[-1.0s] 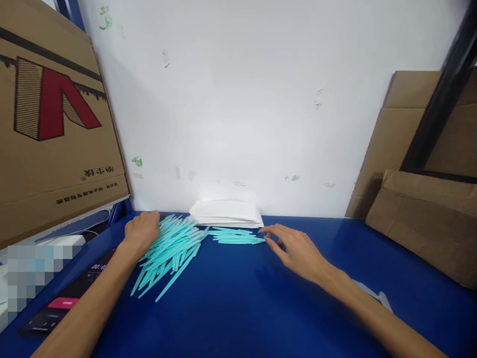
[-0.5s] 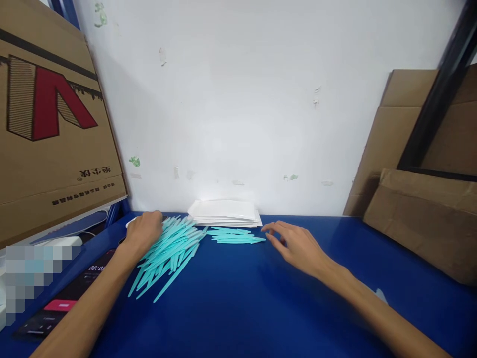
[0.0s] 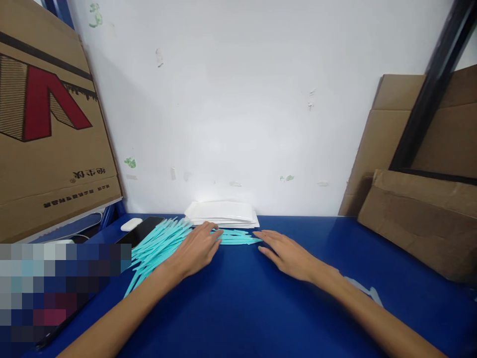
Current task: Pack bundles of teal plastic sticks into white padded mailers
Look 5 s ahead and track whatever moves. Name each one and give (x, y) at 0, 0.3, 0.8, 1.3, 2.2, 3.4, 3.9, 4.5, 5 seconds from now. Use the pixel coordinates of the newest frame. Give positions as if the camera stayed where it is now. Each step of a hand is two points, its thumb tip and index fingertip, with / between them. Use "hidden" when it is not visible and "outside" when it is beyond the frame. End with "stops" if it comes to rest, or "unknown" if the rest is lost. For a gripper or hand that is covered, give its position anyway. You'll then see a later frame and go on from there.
translucent plastic cap: hidden hidden hidden hidden hidden (266, 233) (266, 234) (259, 241) (251, 244)
left hand: (220, 240)/(223, 234) (224, 250)/(230, 246) (224, 251)/(228, 255) (224, 251)/(224, 257) (226, 246)/(226, 251) (221, 237)/(223, 241) (222, 238)/(224, 242) (225, 241)/(230, 244) (225, 246)/(235, 247)
right hand: (261, 248)/(254, 234) (261, 251)/(252, 241) (262, 250)/(255, 251) (272, 242)/(270, 241) unknown

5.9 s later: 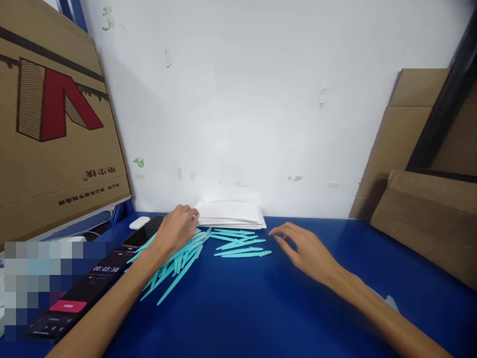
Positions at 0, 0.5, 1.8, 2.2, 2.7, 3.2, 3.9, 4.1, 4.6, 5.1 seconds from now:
teal plastic stick: (247, 255) (252, 254) (254, 244) (256, 243) (255, 249) (198, 207) hidden hidden hidden hidden
translucent plastic cap: hidden (336, 275) (278, 243) (278, 243) (271, 250) (209, 201) hidden hidden hidden hidden
translucent plastic cap: hidden hidden hidden hidden hidden hidden hidden hidden (312, 255) (282, 246)
left hand: (197, 218)/(196, 223) (240, 260)/(241, 259) (229, 243)/(233, 252) (231, 242)/(233, 251) (239, 249)/(246, 250) (180, 217)/(188, 217) (162, 227)/(162, 229) (188, 217)/(187, 221) (237, 255)/(235, 256) (233, 246)/(233, 252)
right hand: (279, 238)/(270, 236) (333, 267)/(336, 268) (280, 243)/(277, 243) (278, 243)/(276, 245) (271, 252)/(267, 252) (281, 232)/(274, 228) (281, 236)/(275, 237) (281, 234)/(284, 245) (317, 252)/(316, 247) (283, 244)/(285, 250)

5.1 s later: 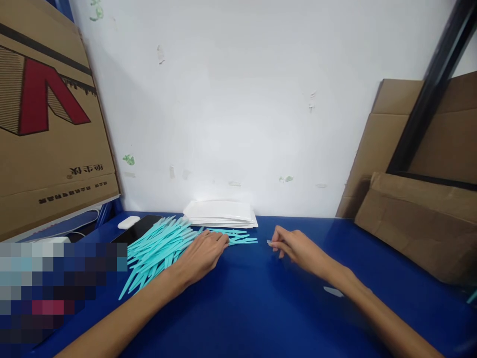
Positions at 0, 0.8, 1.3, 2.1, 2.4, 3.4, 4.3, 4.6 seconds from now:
translucent plastic cap: (272, 244) (262, 249) (259, 253) hidden hidden hidden hidden hidden
translucent plastic cap: hidden hidden hidden hidden hidden (287, 249) (269, 250) (261, 247)
left hand: (225, 245)/(224, 251) (227, 247)/(233, 249) (232, 248)/(237, 251) (152, 228)/(154, 230) (164, 220)/(163, 226) (219, 246)/(227, 248) (227, 242)/(234, 239) (229, 245)/(235, 240)
right hand: (273, 242)/(275, 248) (261, 251)/(253, 248) (257, 254)/(249, 252) (275, 235)/(266, 233) (275, 236)/(267, 235) (288, 248)/(285, 246) (269, 243)/(261, 240) (265, 247)/(259, 243)

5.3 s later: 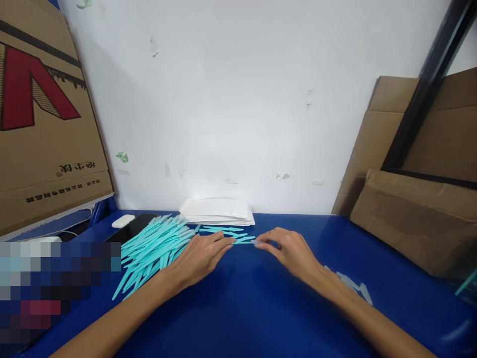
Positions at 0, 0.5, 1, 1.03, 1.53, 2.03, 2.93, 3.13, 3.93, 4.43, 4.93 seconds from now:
teal plastic stick: (240, 241) (243, 254) (235, 239) (230, 233) hidden hidden hidden hidden hidden hidden hidden
translucent plastic cap: (258, 243) (250, 256) (245, 237) (241, 231) hidden hidden hidden hidden hidden hidden hidden
translucent plastic cap: hidden hidden hidden hidden hidden hidden (331, 273) (323, 270) (266, 240) (263, 236) (263, 242)
left hand: (229, 248)/(237, 242) (234, 258)/(245, 250) (223, 242)/(231, 238) (218, 236)/(225, 232) (149, 224)/(151, 225) (204, 226)/(204, 228) (211, 246)/(213, 250) (207, 247)/(214, 250) (211, 244)/(218, 247) (213, 245)/(222, 246) (218, 245)/(223, 249)
right hand: (258, 244)/(255, 244) (252, 258)/(244, 253) (252, 252)/(245, 238) (254, 248)/(246, 234) (263, 240)/(253, 233) (268, 236)/(259, 229) (336, 264)/(338, 258) (329, 261)/(329, 261) (267, 240)/(262, 240) (264, 240)/(260, 240) (262, 241)/(263, 242)

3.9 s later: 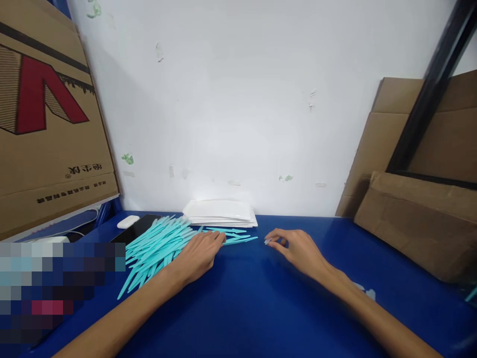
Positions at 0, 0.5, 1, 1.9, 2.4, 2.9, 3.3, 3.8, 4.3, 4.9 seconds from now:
teal plastic stick: (238, 241) (242, 241) (243, 245) (246, 249) (246, 250) (243, 241) (162, 209) hidden hidden hidden
translucent plastic cap: (269, 242) (266, 238) (266, 244) (263, 250) (264, 252) (257, 241) (171, 204) hidden hidden hidden
left hand: (214, 245)/(221, 248) (216, 246)/(225, 248) (221, 246)/(226, 251) (227, 247)/(234, 249) (227, 248)/(236, 249) (221, 242)/(230, 241) (151, 216)/(154, 218) (169, 217)/(167, 224) (219, 248)/(219, 248) (205, 251)/(216, 247)
right hand: (270, 242)/(265, 241) (267, 242)/(263, 241) (265, 243)/(266, 244) (260, 250)/(258, 250) (260, 252)/(256, 253) (258, 252)/(254, 241) (268, 239)/(259, 234) (270, 240)/(262, 240) (301, 248)/(301, 247) (377, 298)/(359, 277)

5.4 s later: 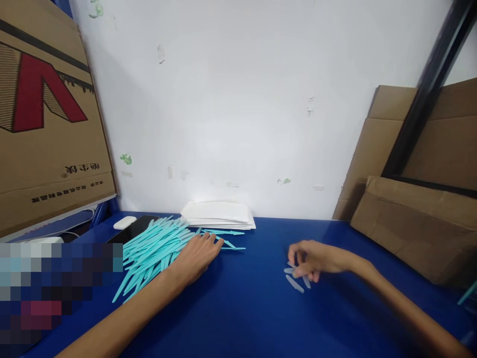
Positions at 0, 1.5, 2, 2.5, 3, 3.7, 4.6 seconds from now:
teal plastic stick: (230, 249) (244, 247) (246, 248) (248, 250) (251, 254) (217, 215) hidden
translucent plastic cap: (297, 271) (268, 246) (270, 245) (270, 247) (267, 254) (231, 208) hidden
translucent plastic cap: (290, 271) (276, 262) stops
translucent plastic cap: (306, 281) (296, 274) (296, 274) (296, 274) (296, 274) (296, 274) hidden
left hand: (202, 252)/(218, 249) (218, 249)/(233, 250) (225, 250)/(235, 253) (228, 252)/(239, 253) (232, 255)/(240, 259) (200, 223)/(206, 220) (189, 225)/(194, 228)
right hand: (294, 275)/(294, 268) (272, 248)/(266, 244) (270, 248)/(266, 242) (269, 250)/(265, 244) (267, 257)/(262, 253) (278, 240)/(271, 232) (274, 248)/(265, 246)

